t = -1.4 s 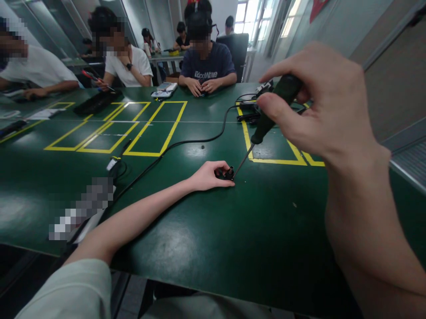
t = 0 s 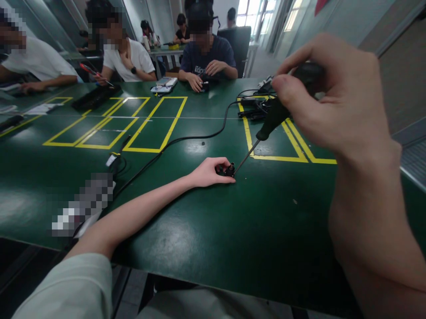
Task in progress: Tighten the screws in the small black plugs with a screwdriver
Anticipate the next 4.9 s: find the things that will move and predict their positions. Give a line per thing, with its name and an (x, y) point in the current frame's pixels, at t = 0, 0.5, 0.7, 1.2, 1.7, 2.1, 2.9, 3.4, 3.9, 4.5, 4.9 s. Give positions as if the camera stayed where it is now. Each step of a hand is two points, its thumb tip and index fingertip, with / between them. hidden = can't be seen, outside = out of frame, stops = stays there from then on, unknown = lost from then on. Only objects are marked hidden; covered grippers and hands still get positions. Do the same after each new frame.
green-handled screwdriver: (272, 122) (266, 123) (268, 122) (299, 122) (299, 126) (295, 125) (271, 124) (275, 124) (268, 126) stops
left hand: (236, 183)/(230, 174) (236, 183)/(230, 174) (236, 183)/(230, 174) (236, 179)/(230, 174) (234, 188)/(230, 168) (231, 182)/(233, 162) (233, 181)/(229, 171) stops
right hand: (273, 76)/(275, 87) (273, 85)/(269, 86) (271, 82)/(270, 91) (314, 68)/(301, 80) (313, 80)/(298, 89) (313, 78)/(301, 88) (278, 81)/(283, 91) (290, 94)/(283, 99) (269, 83)/(279, 92) (262, 86)/(269, 94) (269, 82)/(274, 98)

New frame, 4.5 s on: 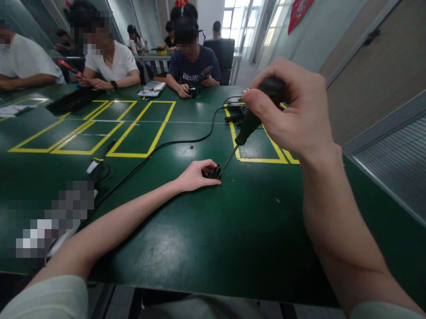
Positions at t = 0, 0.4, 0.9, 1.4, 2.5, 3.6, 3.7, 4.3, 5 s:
right hand: (240, 96)/(248, 103) (245, 93)/(253, 106) (240, 96)/(247, 104) (242, 94)/(246, 101) (246, 104)/(256, 109) (242, 108)/(251, 102) (246, 109)/(250, 99) (244, 105)/(249, 98) (244, 100)/(243, 103)

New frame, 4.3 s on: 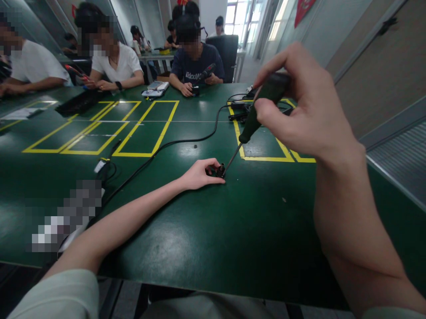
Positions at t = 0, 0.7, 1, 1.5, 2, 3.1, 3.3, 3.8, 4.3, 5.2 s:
green-handled screwdriver: (251, 125) (253, 129) (251, 127) (252, 128) (247, 129) (250, 157) (238, 171) (234, 171) (239, 175) (239, 175)
small black plug housing: (216, 171) (217, 171) (216, 171) (216, 171) (216, 171) (215, 171) (214, 170) (215, 168) (216, 162) (202, 171)
left hand: (226, 183)/(219, 174) (226, 183)/(219, 174) (226, 183)/(220, 174) (226, 183)/(220, 174) (227, 184)/(220, 174) (225, 182)/(222, 172) (223, 179)/(223, 168) (222, 175)/(222, 170) (222, 166)/(224, 160) (203, 177)/(207, 167)
right hand: (249, 103)/(255, 95) (249, 97)/(248, 101) (249, 101)/(254, 101) (249, 96)/(257, 102) (242, 106)/(253, 98) (230, 131)/(232, 127) (220, 146)/(225, 144) stops

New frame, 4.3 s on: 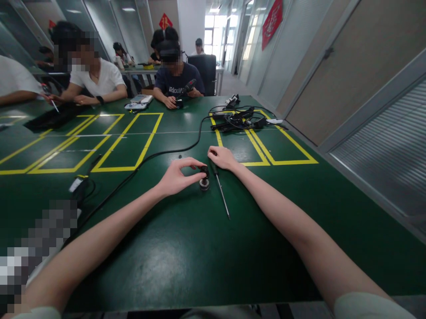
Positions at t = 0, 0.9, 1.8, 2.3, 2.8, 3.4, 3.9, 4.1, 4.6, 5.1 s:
small black plug housing: (200, 171) (187, 181) (188, 182) (194, 182) (179, 172) (131, 150) (125, 153) (118, 153) (108, 144) (117, 139)
metal shaft with round silver base: (204, 183) (204, 183) (204, 183) (204, 181) (189, 170) (139, 148) (132, 153) stops
left hand: (206, 174)/(207, 169) (189, 187)/(193, 177) (198, 198)/(199, 175) (207, 194)/(202, 184) (194, 179)/(187, 175) (147, 152)/(139, 153) (142, 155)/(129, 158) (134, 160)/(123, 159) (122, 149)/(117, 147) (127, 141)/(122, 138)

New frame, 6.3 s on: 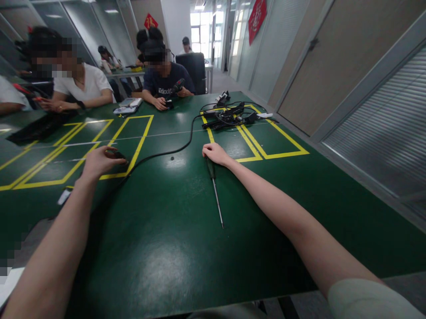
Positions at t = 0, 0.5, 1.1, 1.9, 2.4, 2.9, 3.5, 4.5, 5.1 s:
green-handled screwdriver: (214, 183) (214, 183) (214, 183) (214, 183) (215, 181) (223, 131) (209, 132) (212, 148) (218, 135)
small black plug housing: (116, 156) (116, 156) (122, 151) (197, 181) stops
left hand: (126, 159)/(118, 154) (126, 159)/(119, 157) (134, 157)/(126, 157) (203, 189)/(202, 183) (208, 189)/(201, 181) stops
right hand: (197, 154)/(200, 151) (197, 153)/(200, 151) (197, 154)/(200, 152) (197, 157)/(201, 153) (202, 165)/(207, 162) (216, 108)/(211, 96) (201, 109)/(200, 89) (197, 132)/(203, 125) (211, 101)/(221, 105)

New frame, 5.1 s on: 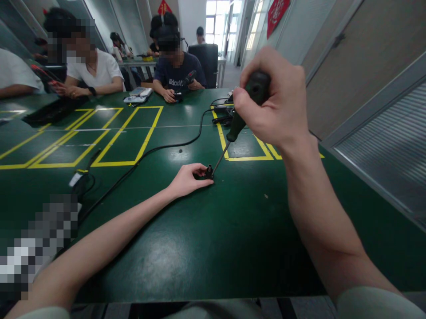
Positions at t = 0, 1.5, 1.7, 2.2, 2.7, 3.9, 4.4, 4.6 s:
green-handled screwdriver: (236, 128) (226, 130) (224, 130) (221, 130) (219, 131) (219, 126) stops
right hand: (233, 89)/(242, 96) (211, 115)/(219, 84) (216, 110)/(215, 92) (218, 94)/(211, 84) (219, 99)/(212, 77) (224, 102)/(217, 76) (237, 88)/(218, 73) (226, 100)/(218, 71)

